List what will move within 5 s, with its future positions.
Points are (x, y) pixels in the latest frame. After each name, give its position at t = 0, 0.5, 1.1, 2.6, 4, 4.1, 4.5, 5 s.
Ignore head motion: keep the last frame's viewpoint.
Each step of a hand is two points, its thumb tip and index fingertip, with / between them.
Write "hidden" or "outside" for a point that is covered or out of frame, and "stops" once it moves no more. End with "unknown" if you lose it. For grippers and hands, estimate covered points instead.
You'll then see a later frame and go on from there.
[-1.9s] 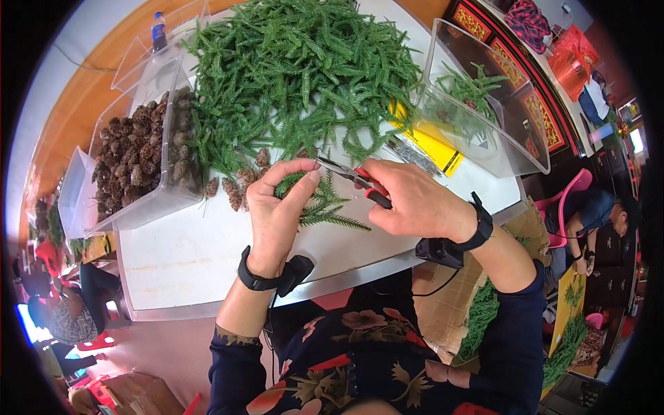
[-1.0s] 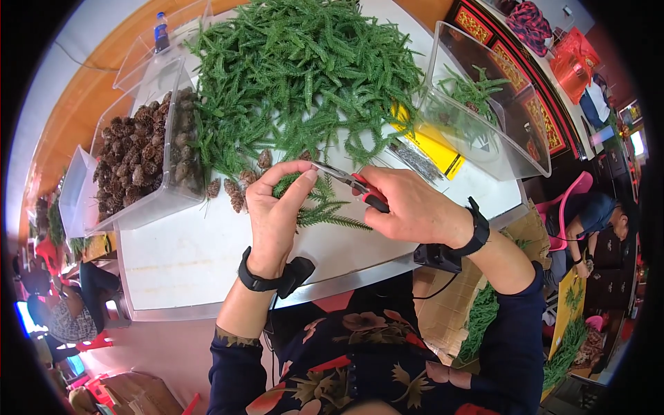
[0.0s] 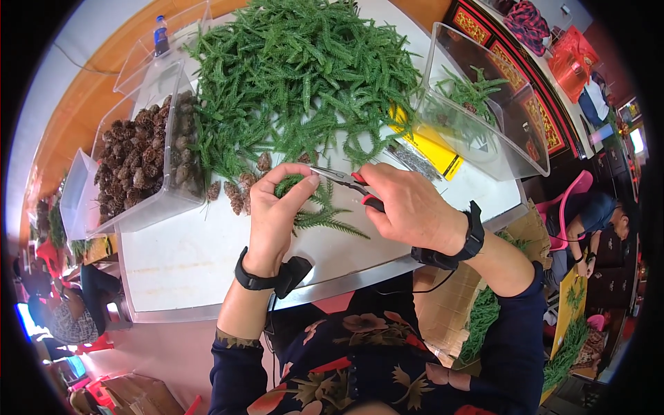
red and black pliers: (351, 182) (343, 171) (368, 189) (359, 197) (363, 193) (362, 195) (356, 195) (360, 190)
green sprig with pine cone: (315, 210) (316, 211) (314, 202) (321, 208) (309, 193) (308, 192) (313, 190) (323, 210)
left hand: (312, 180)/(312, 174) (313, 180)/(313, 175) (317, 187)/(310, 162) (324, 201)/(312, 156) (316, 193)/(290, 150) (317, 193)/(289, 149) (322, 198)/(291, 150) (316, 204)/(302, 149)
right hand: (373, 205)/(371, 184) (383, 168)/(365, 143) (381, 218)/(363, 186) (372, 223)/(367, 193) (370, 221)/(369, 190) (368, 221)/(368, 193) (361, 222)/(365, 202) (368, 216)/(360, 183)

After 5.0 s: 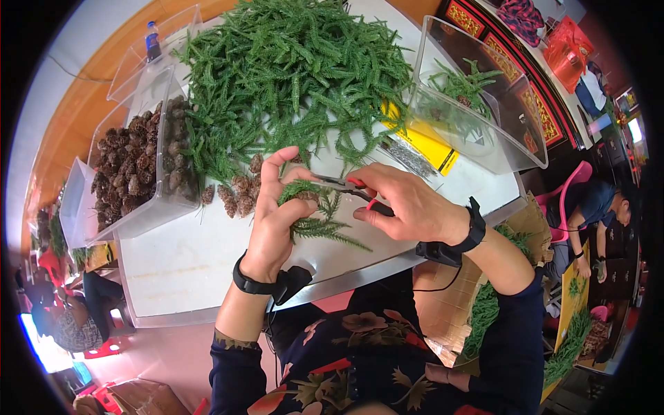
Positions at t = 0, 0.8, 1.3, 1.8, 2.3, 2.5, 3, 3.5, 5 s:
red and black pliers: (353, 189) (353, 202) (357, 183) (351, 189) (349, 188) (348, 189) (348, 200) (346, 192) (391, 123)
green sprig with pine cone: (315, 211) (311, 222) (303, 192) (300, 190) (306, 202) (310, 213) (306, 228) (313, 216) (352, 124)
left hand: (309, 205)/(293, 150) (302, 212)/(313, 159) (313, 196)/(273, 149) (314, 197)/(278, 155) (309, 195)/(278, 146) (300, 201)/(289, 149) (294, 201)/(307, 157) (299, 197)/(301, 155) (304, 179)/(251, 141)
right hand: (361, 215)/(353, 182) (364, 225)/(356, 196) (358, 211)/(362, 186) (351, 216)/(354, 198) (356, 216)/(351, 188) (361, 214)/(355, 184) (358, 224)/(353, 199) (352, 220)/(350, 193) (381, 155)/(388, 144)

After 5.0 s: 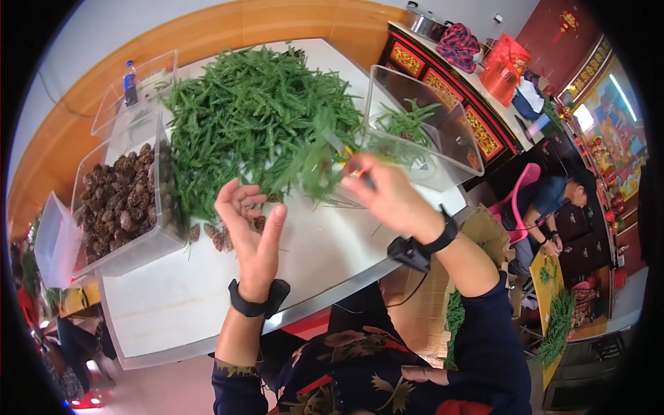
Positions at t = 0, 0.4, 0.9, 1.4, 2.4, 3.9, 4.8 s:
red and black pliers: (351, 161) (439, 105) (329, 200) (308, 199) (328, 200) stops
green sprig with pine cone: (316, 166) (408, 124) (388, 123) stops
small brown pine cone: hidden hidden hidden hidden (246, 205) (280, 202) (301, 185)
left hand: (287, 209)/(240, 180) (253, 197)/(221, 181) (202, 198)/(179, 187) (245, 223)/(245, 216) (254, 221)/(252, 219) (262, 197)/(266, 197) (259, 178)/(251, 181)
right hand: (345, 186)/(349, 177) (428, 116)/(437, 110) (333, 220)/(334, 194) (306, 222)/(305, 196) (296, 204)/(303, 190) (289, 211)/(277, 203) (298, 192)/(289, 181)

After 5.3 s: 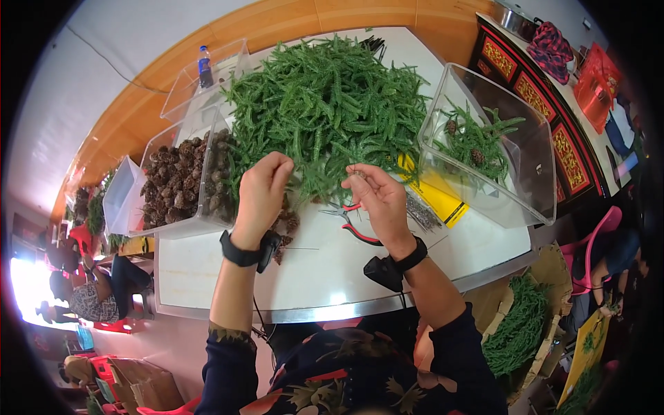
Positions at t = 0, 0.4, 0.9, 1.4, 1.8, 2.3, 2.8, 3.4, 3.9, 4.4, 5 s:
green artificial fir sprig: (309, 181) (305, 187) (296, 188) (288, 189) (308, 188) (309, 207) (314, 204) (312, 196) stops
small brown pine cone: (356, 176) (337, 191) (333, 206) (335, 204) (332, 212) (332, 225) (337, 213) (337, 207) (340, 206) (340, 204) (335, 220)
left hand: (292, 170)/(287, 169) (272, 185)/(280, 179) (282, 195)/(291, 188) (271, 199)/(277, 183) (284, 202)/(286, 172) (302, 207)/(301, 193) (307, 214)/(310, 205) (301, 205)/(300, 190) (303, 206)/(303, 194) (298, 203)/(300, 194) (298, 203)/(299, 192)
right hand: (354, 180)/(348, 170) (345, 189)/(333, 186) (331, 213)/(323, 200) (332, 215)/(323, 200) (327, 225)/(319, 210) (332, 239)/(321, 223) (330, 225)/(325, 209) (330, 215)/(327, 203) (331, 212)/(331, 198) (331, 212)/(331, 195) (335, 207)/(322, 217)

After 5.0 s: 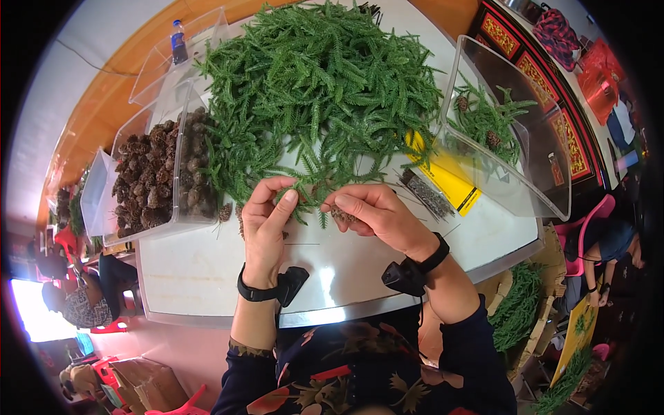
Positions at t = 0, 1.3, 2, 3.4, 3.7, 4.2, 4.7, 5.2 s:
green artificial fir sprig: (309, 187) (307, 203) (311, 204) (332, 225) (333, 230) (337, 235) (327, 219) (341, 229)
small brown pine cone: (340, 214) (322, 214) (319, 217) (335, 220) (334, 229) (336, 237) stops
left hand: (293, 194)/(294, 180) (313, 203)/(315, 194) (314, 203)/(313, 198) (322, 202)/(332, 204) (327, 209)/(337, 213) (332, 217)/(340, 217) (329, 211)/(323, 213) (333, 215)/(336, 218)
right hand: (340, 198)/(324, 210) (324, 220)/(339, 211) (320, 224)/(337, 217) (337, 194)/(338, 189) (343, 200)/(335, 195) (340, 207)/(337, 203) (342, 199)/(346, 199) (348, 201)/(336, 185)

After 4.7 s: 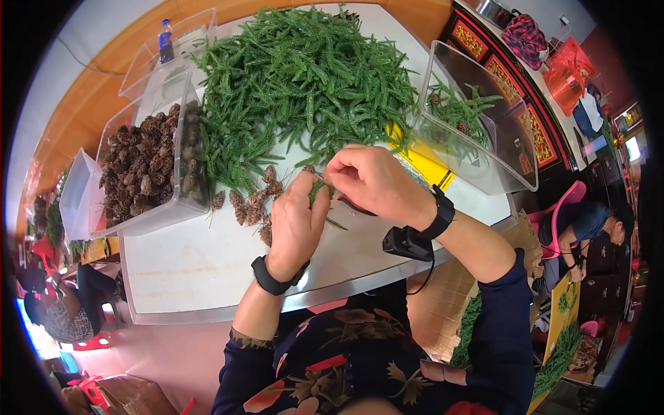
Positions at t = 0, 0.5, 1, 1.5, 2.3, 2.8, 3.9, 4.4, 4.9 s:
red and black pliers: (359, 209) (359, 209) (347, 193) (362, 176) (350, 198) (350, 183) (356, 191) (349, 180) (356, 185)
green artificial fir sprig: (322, 197) (334, 207) (313, 206) (315, 219) (317, 250) (299, 196) (312, 237) (306, 214) (311, 232)
small brown pine cone: (331, 213) (331, 212) (310, 207) (303, 219) (298, 236) hidden (300, 224) (302, 212) (300, 221)
left hand: (323, 190)/(317, 193) (327, 193)/(328, 197) (311, 184)/(313, 182) (311, 196)/(313, 193) (311, 215)/(331, 216) (307, 187)/(305, 181) (313, 203)/(325, 205) (307, 187)/(312, 185) (311, 198)/(322, 198)
right hand: (336, 178)/(339, 178) (345, 174)/(334, 160) (367, 215)/(356, 173) (377, 197)/(363, 175) (375, 191)/(343, 178) (376, 196)/(367, 184) (380, 185)/(359, 168) (376, 199)/(368, 181) (377, 184)/(356, 167)

